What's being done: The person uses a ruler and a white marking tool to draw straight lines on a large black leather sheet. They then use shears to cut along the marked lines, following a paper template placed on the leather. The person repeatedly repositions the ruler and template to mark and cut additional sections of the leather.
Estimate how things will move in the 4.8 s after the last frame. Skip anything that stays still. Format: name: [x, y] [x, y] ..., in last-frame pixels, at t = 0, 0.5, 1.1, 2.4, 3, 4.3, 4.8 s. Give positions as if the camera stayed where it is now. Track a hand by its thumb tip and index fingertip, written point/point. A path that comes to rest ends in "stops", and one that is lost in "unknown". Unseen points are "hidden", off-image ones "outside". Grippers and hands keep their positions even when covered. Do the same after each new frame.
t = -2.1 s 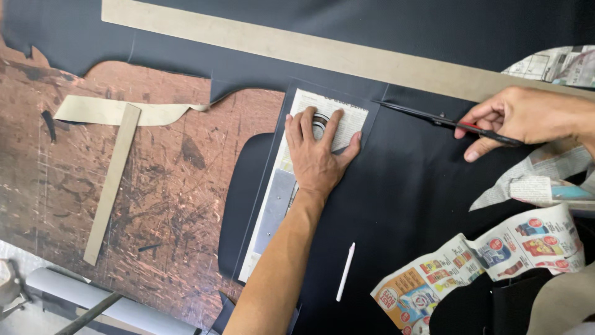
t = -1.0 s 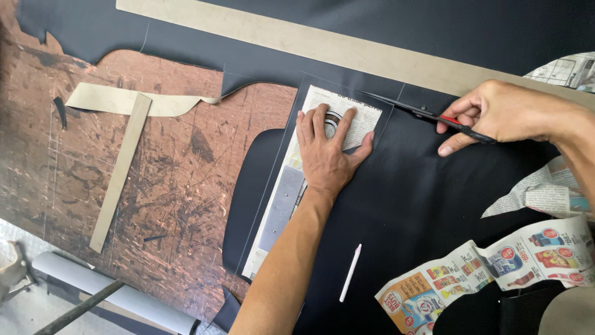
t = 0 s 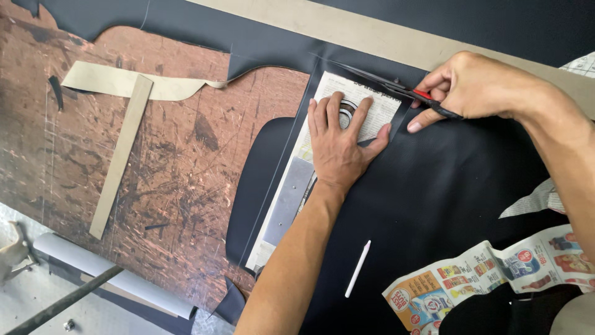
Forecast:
shears with red and black handles: [398, 88] [395, 102] [325, 332] [239, 299] [238, 300] [256, 264] [263, 249]
long curved black leather offcut: [257, 188] [257, 188] [257, 188] [272, 190] [273, 185] [283, 182] [286, 178]
left hand: [388, 127]/[369, 99] [385, 132]/[366, 105] [230, 212]/[218, 194] [240, 266]/[240, 268] [240, 264]/[240, 267] stops
right hand: [411, 131]/[416, 105] [398, 151]/[421, 120] outside [207, 321]/[224, 309] [208, 320]/[222, 310] [224, 284]/[238, 274] [229, 267]/[243, 261]

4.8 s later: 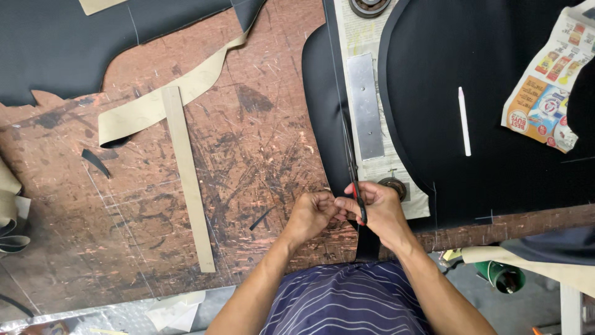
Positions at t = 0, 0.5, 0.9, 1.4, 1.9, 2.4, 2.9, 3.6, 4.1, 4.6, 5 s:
shears with red and black handles: [353, 169] [339, 136] [328, 109] [309, 72] [290, 40] [273, 10] outside outside outside [498, 65] [550, 93]
long curved black leather offcut: [325, 114] [321, 113] [321, 111] [319, 108] [318, 116] [316, 112] [313, 111] [308, 109] [311, 116] [264, 206] [260, 238]
small pointed black leather scrap: [368, 244] [368, 244] [368, 244] [368, 244] [368, 244] [368, 244] [368, 244] [368, 244] [368, 244] [368, 244] [353, 220]
left hand: [340, 206]/[343, 209] [340, 206]/[343, 208] [340, 205]/[339, 211] [339, 204]/[339, 210] [341, 202]/[340, 209] [339, 205]/[339, 210] [337, 207]/[337, 213] [335, 211]/[336, 216] [336, 213]/[332, 220] [226, 261]/[223, 261] [369, 243]/[368, 222]
right hand: [338, 203]/[343, 194] [332, 173]/[338, 165] [328, 153]/[334, 149] [321, 128]/[329, 128] [318, 108]/[327, 107] [313, 94]/[324, 94] [309, 79]/[322, 80] [301, 55]/[316, 56] [298, 42]/[313, 47] [460, 101]/[479, 90] [498, 103]/[521, 81]

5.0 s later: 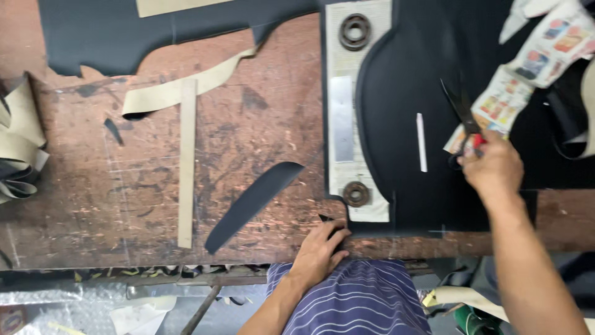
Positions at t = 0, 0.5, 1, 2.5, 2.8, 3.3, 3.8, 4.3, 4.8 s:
white marking pencil: [421, 142] [410, 119] [349, 27] [396, 187] [406, 209] [387, 223] [362, 231] [361, 226] [348, 227]
large steel ball bearing: [355, 32] [355, 32] [342, 29] [283, 81] stops
small rusty ball bearing: [356, 194] [356, 194] [351, 197] [245, 147] stops
rectangular metal plate: [343, 119] [343, 119] [343, 119] [299, 99] [303, 106] stops
curved newspaper template with straight edge: [354, 107] [354, 107] [354, 107] [354, 107] [337, 106] [328, 104] [324, 106] stops
small pointed black leather scrap: [333, 229] [311, 238] [287, 248] stops
left hand: [345, 256]/[347, 235] [304, 252]/[306, 237] [361, 213]/[359, 185] [296, 127]/[288, 105] [355, 222]/[360, 191] [251, 124]/[230, 113] [348, 220]/[354, 179] [345, 223]/[352, 177] [342, 223]/[350, 177]
right hand: [465, 156]/[482, 140] [408, 126]/[410, 110] [333, 56]/[348, 8] [395, 196]/[393, 176] [402, 197]/[391, 187] [381, 221]/[383, 206] [355, 223]/[359, 212] [356, 218]/[362, 207] [343, 220]/[347, 209]

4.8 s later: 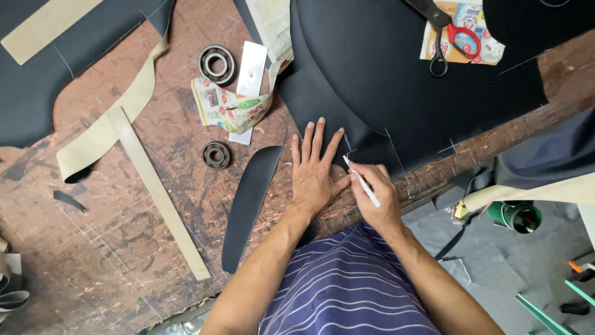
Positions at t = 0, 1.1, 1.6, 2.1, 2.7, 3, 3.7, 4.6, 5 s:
white marking pencil: [362, 181] [362, 150] [399, 143] [401, 162] [383, 197] [401, 201] [408, 195] [397, 193] [397, 195]
short beige ruler: [159, 194] [159, 194] [159, 194] [153, 183] [286, 154] [344, 144] [328, 106] [335, 110] [335, 111]
curved newspaper template with straight edge: [275, 71] [275, 71] [275, 71] [275, 71] [275, 71] [275, 71] [291, 82] [359, 113] [359, 113]
left hand: [354, 177]/[341, 127] [351, 180]/[325, 123] [330, 164]/[305, 125] [170, 194]/[149, 194] [317, 170]/[307, 159] [354, 160]/[348, 155] [319, 106]/[302, 108] [332, 146]/[338, 111] [332, 148]/[338, 112]
right hand: [353, 176]/[352, 163] [354, 144]/[354, 129] [390, 134]/[393, 120] [390, 154]/[383, 140] [350, 215]/[370, 176] [372, 202]/[388, 180] [385, 195]/[394, 175] [378, 190]/[383, 175] [377, 191]/[382, 177]

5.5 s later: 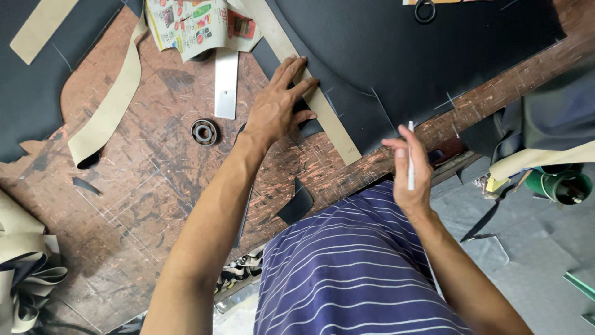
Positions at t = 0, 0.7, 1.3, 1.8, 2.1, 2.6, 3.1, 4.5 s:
white marking pencil: [411, 155] [380, 153] [387, 142] [391, 139] [393, 139] [396, 137] [396, 136] [353, 133]
short beige ruler: [301, 78] [307, 74] [318, 67] [321, 65] [321, 65] [322, 63] [322, 62] [307, 55]
left hand: [314, 119]/[316, 80] [322, 114]/[323, 73] [317, 77]/[329, 56] [316, 78]/[328, 55] [317, 78]/[329, 54] [317, 78]/[330, 53] [317, 78]/[330, 53] [326, 83]/[325, 58]
right hand: [402, 148]/[400, 130] [365, 153]/[366, 135] [370, 142]/[370, 126] [375, 139]/[372, 124] [378, 139]/[373, 125] [380, 137]/[375, 123] [380, 136]/[375, 123] [346, 133]/[340, 114]

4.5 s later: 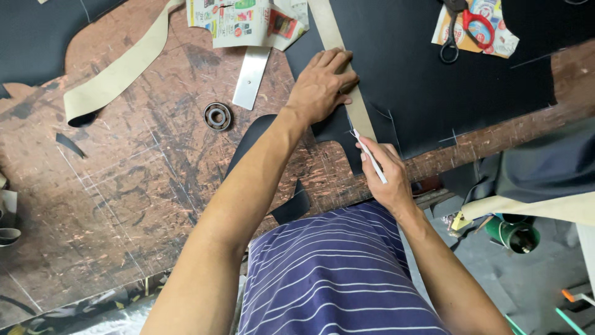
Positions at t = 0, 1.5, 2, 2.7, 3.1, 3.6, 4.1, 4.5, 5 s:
white marking pencil: [370, 156] [370, 150] [374, 177] [369, 181] [367, 181] [366, 181] [366, 182] [377, 173] [370, 157]
short beige ruler: [344, 74] [337, 65] [334, 89] [328, 97] stops
left hand: [350, 103]/[354, 79] [343, 105]/[357, 70] [331, 125]/[342, 86] [332, 133]/[340, 95] [331, 134]/[339, 93] [330, 134]/[339, 94] [329, 135]/[338, 94] [341, 142]/[338, 90] [337, 142]/[337, 91]
right hand: [363, 155]/[362, 136] [359, 154]/[357, 133] [353, 187]/[368, 161] [350, 192]/[362, 167] [347, 193]/[359, 167] [346, 192]/[359, 166] [346, 194]/[359, 168] [364, 175]/[366, 157] [366, 160]/[360, 141]

